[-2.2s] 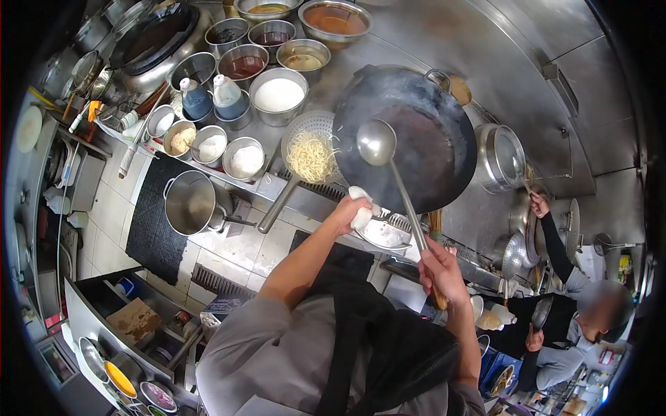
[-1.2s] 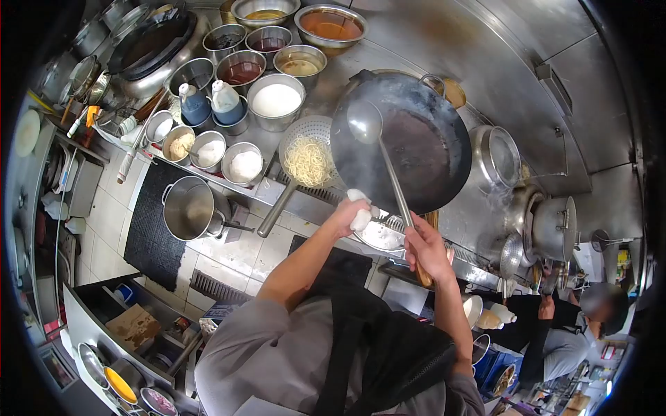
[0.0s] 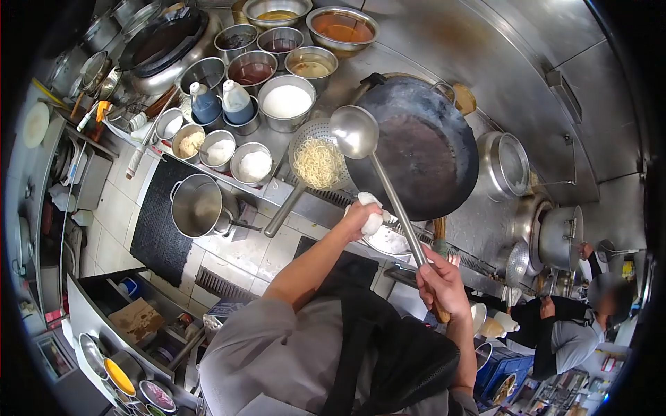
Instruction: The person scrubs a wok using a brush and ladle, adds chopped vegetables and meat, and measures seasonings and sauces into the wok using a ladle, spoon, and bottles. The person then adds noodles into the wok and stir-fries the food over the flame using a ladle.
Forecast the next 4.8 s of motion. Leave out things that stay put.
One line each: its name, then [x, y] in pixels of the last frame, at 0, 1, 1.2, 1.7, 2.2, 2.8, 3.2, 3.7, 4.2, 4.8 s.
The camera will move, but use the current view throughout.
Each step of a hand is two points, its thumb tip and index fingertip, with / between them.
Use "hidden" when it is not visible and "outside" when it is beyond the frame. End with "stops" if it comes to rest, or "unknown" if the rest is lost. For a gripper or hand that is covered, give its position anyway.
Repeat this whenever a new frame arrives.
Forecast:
large black wok: [414, 148] [412, 149] [413, 149] [419, 137] [428, 139] [425, 138] [431, 136] [464, 163] [438, 134] [422, 133]
long steel ladle: [383, 185] [369, 185] [374, 181] [484, 233] [471, 236] [463, 238] stops
white folded cloth: [370, 213] [374, 215] [376, 215] [396, 195] [401, 196] [403, 205] [405, 210] [409, 200] [403, 194] [395, 190]
bamboo wok brush: [440, 235] [440, 235] [440, 235] [440, 235] [440, 235] [460, 247] [457, 250] [505, 197] [517, 149] [409, 126]
left hand: [379, 210]/[381, 208] [384, 208]/[387, 208] [386, 207]/[388, 205] [404, 187]/[404, 185] [413, 192]/[412, 188] [413, 202]/[412, 196] [413, 207]/[411, 199] [415, 213]/[406, 188] [409, 191]/[402, 175] [404, 187]/[400, 184]
right hand: [421, 268]/[418, 246] [417, 267]/[418, 239] [422, 267]/[423, 241] [466, 284]/[478, 274] [458, 258]/[466, 251] [453, 274]/[470, 257] [451, 274]/[469, 259] [510, 208]/[503, 191] [513, 175]/[528, 161] [420, 146]/[424, 128]

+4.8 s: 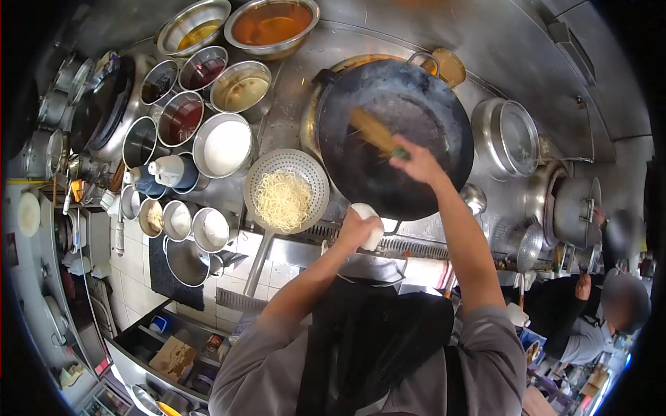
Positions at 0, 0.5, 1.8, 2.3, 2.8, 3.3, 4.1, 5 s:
long steel ladle: [471, 203] [471, 203] [496, 266] [497, 285] [493, 198] [181, 125] [175, 112] [458, 376]
white folded cloth: [368, 225] [370, 227] [301, 271] [306, 256] stops
bamboo wok brush: [377, 134] [361, 172] [420, 256] stops
left hand: [377, 222]/[373, 216] [372, 218]/[368, 211] [314, 271]/[297, 255] [313, 263]/[294, 240] [312, 270]/[291, 249] [278, 297]/[268, 283] [275, 299]/[266, 287] [402, 264]/[407, 240]
right hand: [393, 162]/[396, 133] [383, 203]/[381, 176] [458, 258]/[475, 249] [460, 271]/[471, 262] [441, 233]/[460, 208] [279, 110]/[284, 110] [282, 84]/[286, 87] [463, 298]/[456, 298]

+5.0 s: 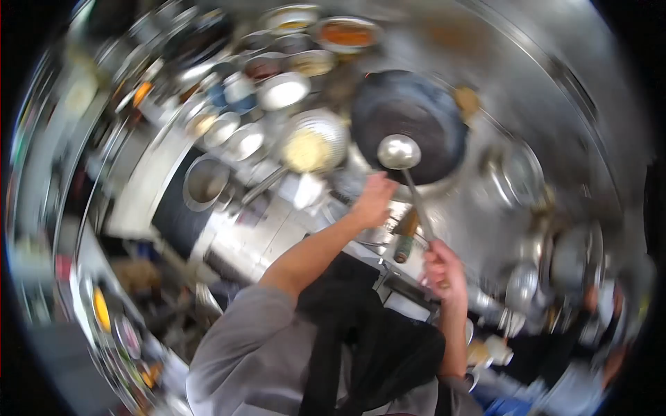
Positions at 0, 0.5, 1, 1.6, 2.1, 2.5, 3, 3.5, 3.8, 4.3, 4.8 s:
long steel ladle: [414, 196] [411, 174] [378, 158] [393, 158] [415, 167] [426, 173] [438, 177] [423, 197] [431, 166] [423, 185] [411, 210]
handful of chopped red onion: hidden hidden hidden [130, 334] [109, 340] [197, 274] [404, 141] [404, 141] [404, 141] [404, 141] hidden
left hand: [388, 210]/[396, 184] [185, 277]/[174, 272] [134, 330]/[127, 328] [127, 332]/[124, 332] [108, 333]/[110, 331] [272, 173]/[278, 176] [396, 175]/[395, 164] [319, 204]/[305, 187] [208, 342]/[205, 343] outside outside
right hand: [439, 243]/[432, 244] [412, 219]/[422, 201] [377, 197]/[389, 180] [399, 195]/[409, 177] [428, 218]/[436, 198] [425, 237]/[436, 217] [439, 232]/[448, 215] [457, 250]/[456, 230] [440, 195]/[440, 177] [421, 201]/[419, 185] [452, 253]/[451, 225]

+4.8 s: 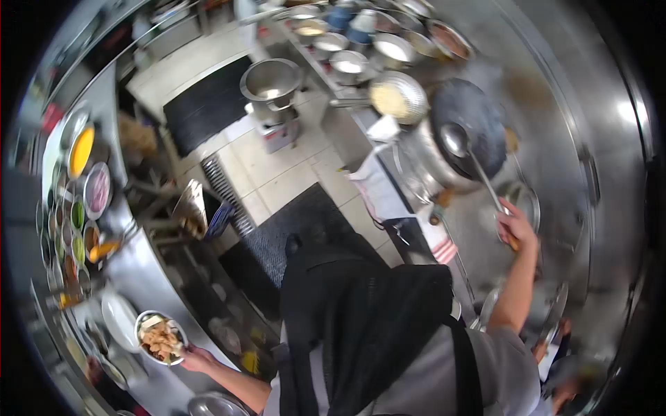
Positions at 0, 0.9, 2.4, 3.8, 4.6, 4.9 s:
large black wok: [468, 129] [468, 129] [468, 129] [468, 129] [466, 134] [457, 141]
long steel ladle: [479, 175] [502, 187] [419, 24] [489, 171] [485, 167] [487, 181]
white folded cloth: [383, 129] [383, 129] [383, 129] [426, 122] [449, 155] [446, 152]
small steel bowl: [161, 338] [501, 108] hidden hidden hidden hidden
chopped vegetables and meat: [160, 338] [491, 137] [481, 109] hidden hidden hidden
left hand: [175, 347]/[171, 344] [486, 108]/[491, 106] [176, 260]/[178, 271] [427, 121]/[428, 122] [448, 156]/[447, 155] [441, 153]/[441, 153]
right hand: [499, 216]/[499, 199] [500, 239]/[505, 224] [420, 33]/[420, 34] [487, 215]/[494, 200] [492, 224]/[497, 208] [502, 238]/[503, 218]

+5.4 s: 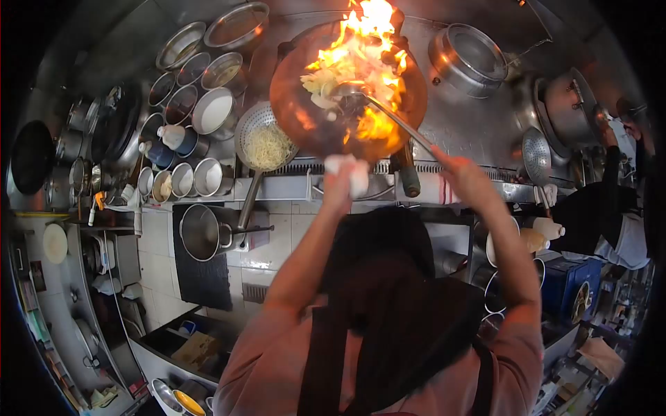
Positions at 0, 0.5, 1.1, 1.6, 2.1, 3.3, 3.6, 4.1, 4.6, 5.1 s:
large black wok: [349, 94] [344, 78] [344, 72] stops
long steel ladle: [393, 120] [412, 132] [469, 87] [516, 89] [514, 87] [487, 72] [418, 75] [211, 236] [206, 243] [202, 244]
white folded cloth: [351, 174] [341, 140] [291, 198] hidden hidden [296, 191] stops
left hand: [348, 162]/[348, 159] [341, 129]/[345, 126] [295, 195]/[286, 185] [330, 165]/[318, 157] [447, 93]/[448, 82] [376, 87]/[366, 67] [298, 195]/[286, 188] [294, 311]/[291, 311] [321, 359]/[320, 359] [295, 355]/[294, 355]
right hand: [450, 178]/[436, 151] [465, 206]/[462, 177] [480, 151]/[483, 134] [513, 125]/[517, 118] [520, 115]/[518, 111] [510, 145]/[511, 125] [464, 149]/[460, 121] [271, 256]/[256, 235] [217, 252]/[217, 237] [217, 248]/[218, 241]

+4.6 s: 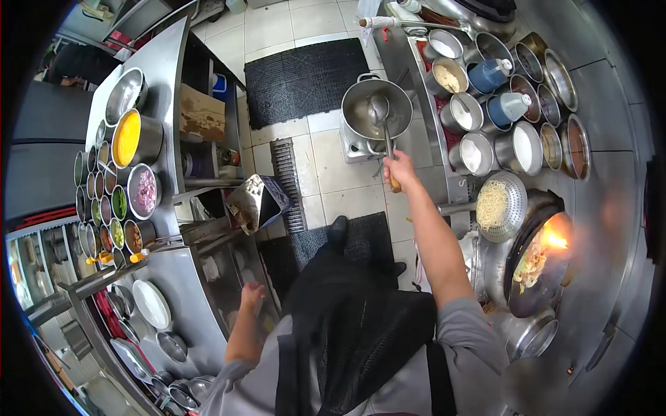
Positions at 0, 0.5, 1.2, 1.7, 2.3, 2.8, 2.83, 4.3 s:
large black wok: [541, 264] [541, 264] [541, 264] [541, 264] [541, 268] [541, 272] [541, 272] [550, 295]
long steel ladle: [386, 137] [391, 138] [490, 249] [546, 345] [550, 293] [537, 344] [537, 348] [534, 307]
chopped vegetables and meat: [531, 264] [531, 264] [531, 264] [531, 264] [534, 265] [542, 289] [544, 292] [534, 287]
left hand: [261, 284]/[258, 280] [260, 262]/[256, 258] [306, 251]/[302, 245] [497, 317]/[502, 314] [513, 311]/[511, 307] [511, 309]/[509, 305] [511, 309]/[509, 305] [499, 313]/[516, 311]
right hand: [384, 160]/[393, 150] [397, 168]/[397, 160] [495, 294]/[490, 278] [533, 371]/[534, 357] [520, 335]/[533, 324] [513, 394]/[524, 381] [513, 398]/[525, 386] [510, 342]/[523, 333]

